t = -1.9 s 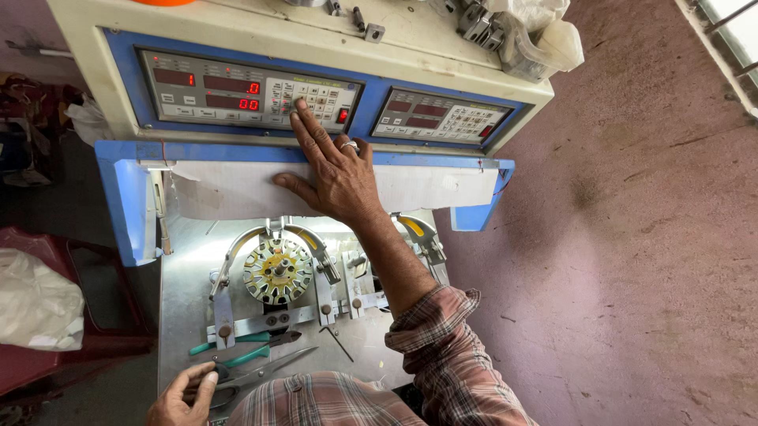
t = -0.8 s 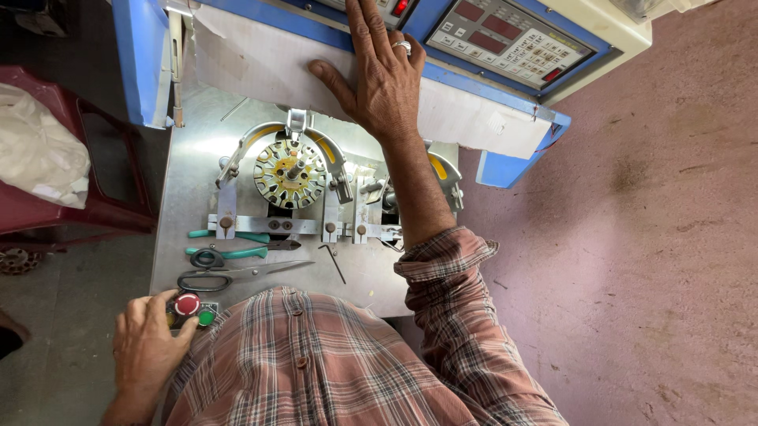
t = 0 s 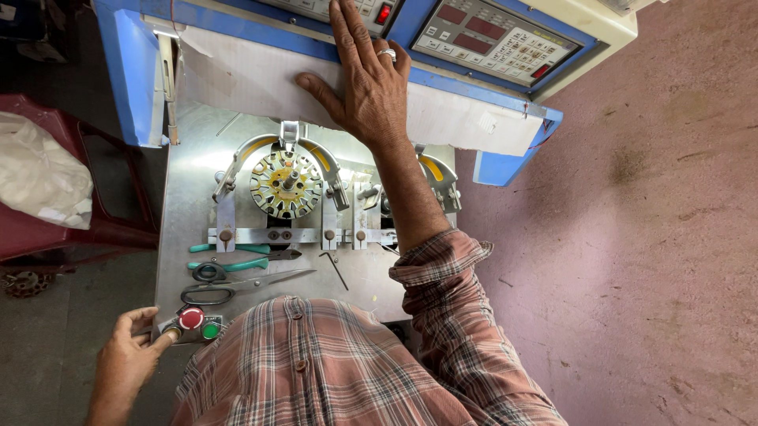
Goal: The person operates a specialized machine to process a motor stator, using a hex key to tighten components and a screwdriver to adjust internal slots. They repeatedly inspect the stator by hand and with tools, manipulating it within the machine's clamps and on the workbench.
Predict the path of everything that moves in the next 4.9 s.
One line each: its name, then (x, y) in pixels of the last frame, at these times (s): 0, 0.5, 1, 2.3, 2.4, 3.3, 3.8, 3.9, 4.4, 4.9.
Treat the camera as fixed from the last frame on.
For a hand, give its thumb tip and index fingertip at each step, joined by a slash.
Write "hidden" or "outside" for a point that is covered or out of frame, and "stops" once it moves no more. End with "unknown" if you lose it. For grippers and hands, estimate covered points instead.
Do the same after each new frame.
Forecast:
left hand: (176, 333)/(150, 314) (179, 334)/(154, 310) (197, 325)/(167, 295) (252, 236)/(247, 219) (251, 235)/(246, 217) (219, 329)/(208, 299) (216, 332)/(204, 302) stops
right hand: (298, 84)/(336, 9) (299, 82)/(337, 10) (294, 95)/(322, 24) (355, 209)/(358, 191) (357, 213)/(361, 195) (325, 238)/(326, 220) (342, 195)/(348, 173) (343, 172)/(357, 142) (307, 92)/(346, 22) (299, 93)/(343, 17)

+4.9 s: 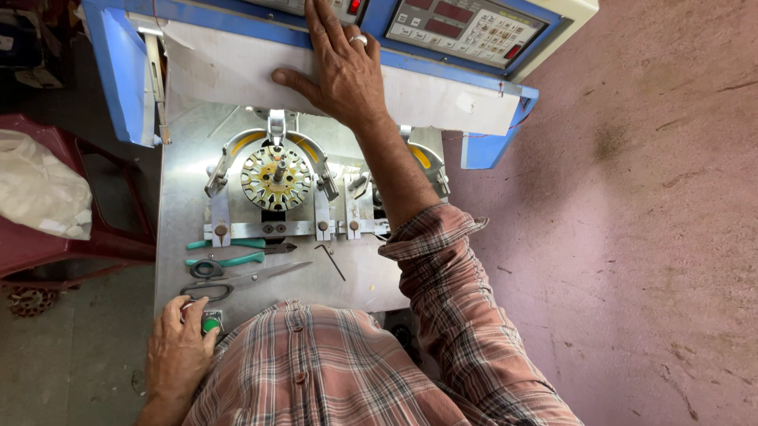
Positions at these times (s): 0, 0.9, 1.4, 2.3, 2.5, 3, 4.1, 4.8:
left hand: (218, 332)/(201, 300) (216, 318)/(201, 295) (239, 274)/(226, 249) (253, 220)/(240, 205) (246, 202)/(251, 196) (250, 196)/(258, 195) (251, 194)/(252, 193) (229, 194)/(229, 195)
right hand: (276, 82)/(312, 3) (274, 76)/(308, 8) (272, 78)/(304, 12) (276, 84)/(311, 19) (278, 86)/(314, 23) (356, 143)/(381, 98) (430, 247)/(440, 234) (433, 259)/(444, 243)

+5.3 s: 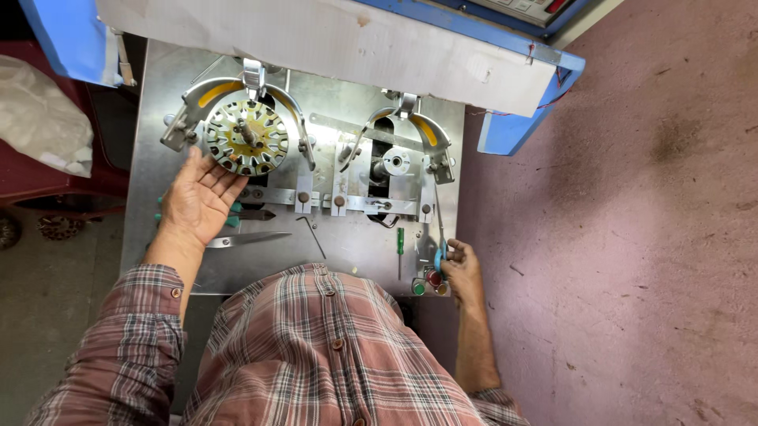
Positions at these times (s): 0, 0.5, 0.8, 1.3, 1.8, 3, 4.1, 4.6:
blue-handled scissors: (442, 240) (291, 280) (209, 273) (172, 262) (178, 282) (317, 247) stops
left hand: (191, 151)/(221, 152) (240, 173)/(235, 156) (235, 173)/(225, 144) (230, 176)/(217, 140) (233, 180)/(221, 143) (184, 227)/(171, 209) (144, 238)/(135, 216) (175, 190)/(179, 168)
right hand: (439, 259)/(448, 239) (306, 308)/(308, 244) (246, 288)/(250, 236) (216, 273)/(226, 221) (204, 298)/(234, 246) (293, 242)/(304, 225) (274, 100)/(278, 108) (167, 209)/(146, 187)

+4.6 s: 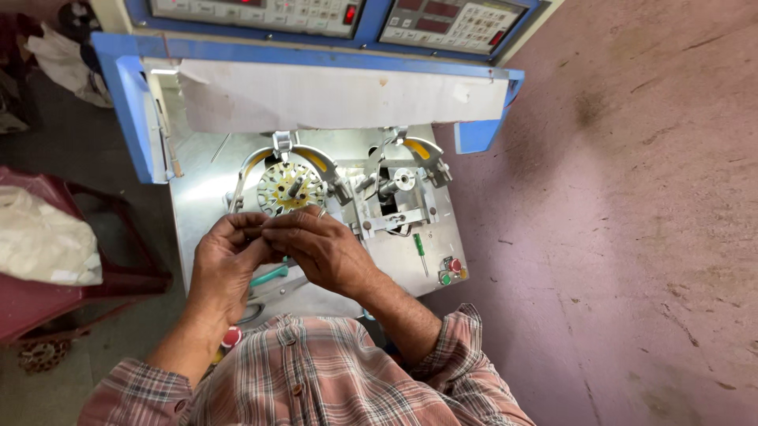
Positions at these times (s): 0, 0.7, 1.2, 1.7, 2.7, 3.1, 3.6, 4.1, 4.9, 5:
thick dark hex key: (401, 232) (401, 232) (401, 232) (401, 232) (401, 232) (401, 232) (399, 236) (385, 245) stops
left hand: (269, 235)/(264, 220) (271, 194)/(264, 176) (250, 208)/(246, 207) (274, 230)/(261, 226) (254, 235)/(257, 228) (234, 307)/(229, 305) (263, 293)/(259, 283) (218, 280)/(213, 275) (223, 326)/(206, 321) (219, 320)/(203, 316)
right hand: (281, 246)/(266, 231) outside unknown

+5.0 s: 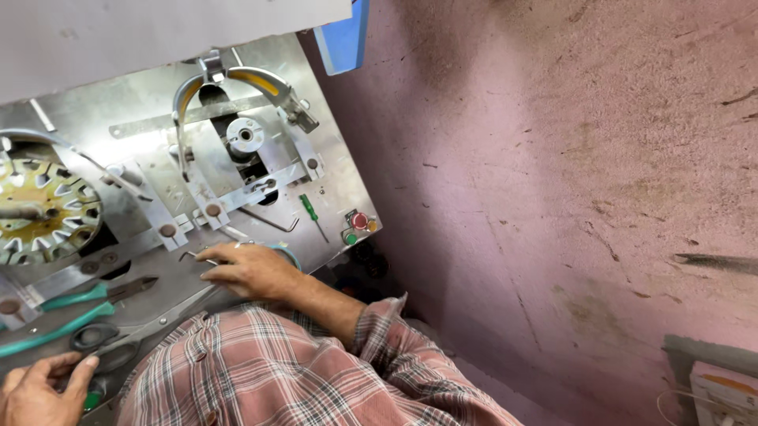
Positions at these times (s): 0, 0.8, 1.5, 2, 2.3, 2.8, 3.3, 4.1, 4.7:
left hand: (93, 359)/(71, 360) (128, 334)/(88, 313) (145, 380)/(135, 349) (124, 386)/(105, 351) (123, 368)/(108, 331) (139, 335)/(122, 300) (95, 364)/(64, 317) outside outside
right hand: (215, 285)/(202, 278) (297, 121)/(290, 100) (290, 127)/(282, 107) (334, 183)/(334, 175) (341, 223)/(343, 211) (273, 262)/(281, 250) (276, 276)/(278, 256) (198, 312)/(190, 308) (149, 334)/(137, 315)

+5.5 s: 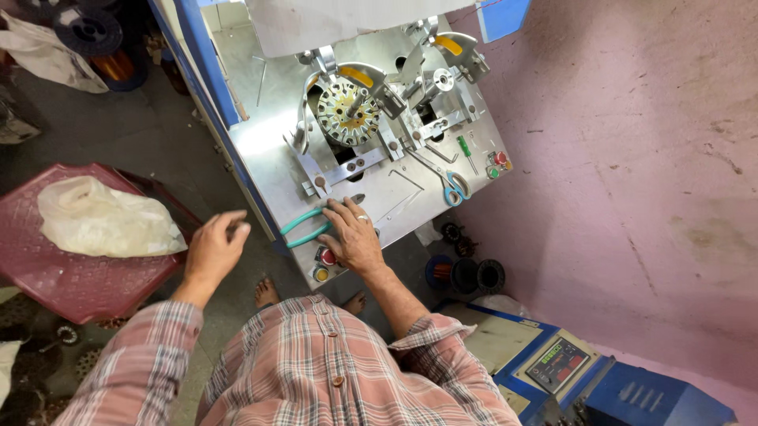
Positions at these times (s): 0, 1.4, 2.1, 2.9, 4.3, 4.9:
long silver hex key: (261, 80) (356, 173) (382, 137) (371, 141) (359, 151) (354, 149)
teal-handled cutting pliers: (317, 221) (347, 154) stops
left hand: (246, 225)/(242, 213) (329, 191)/(324, 193) (329, 143)/(326, 136) (329, 140)/(314, 129) (332, 155)/(309, 133) (333, 151)/(315, 127)
right hand: (320, 239)/(324, 209) (359, 199)/(345, 180) (377, 149)/(365, 151) (364, 150)/(349, 157) (340, 175)/(343, 183) (349, 179)/(357, 177)

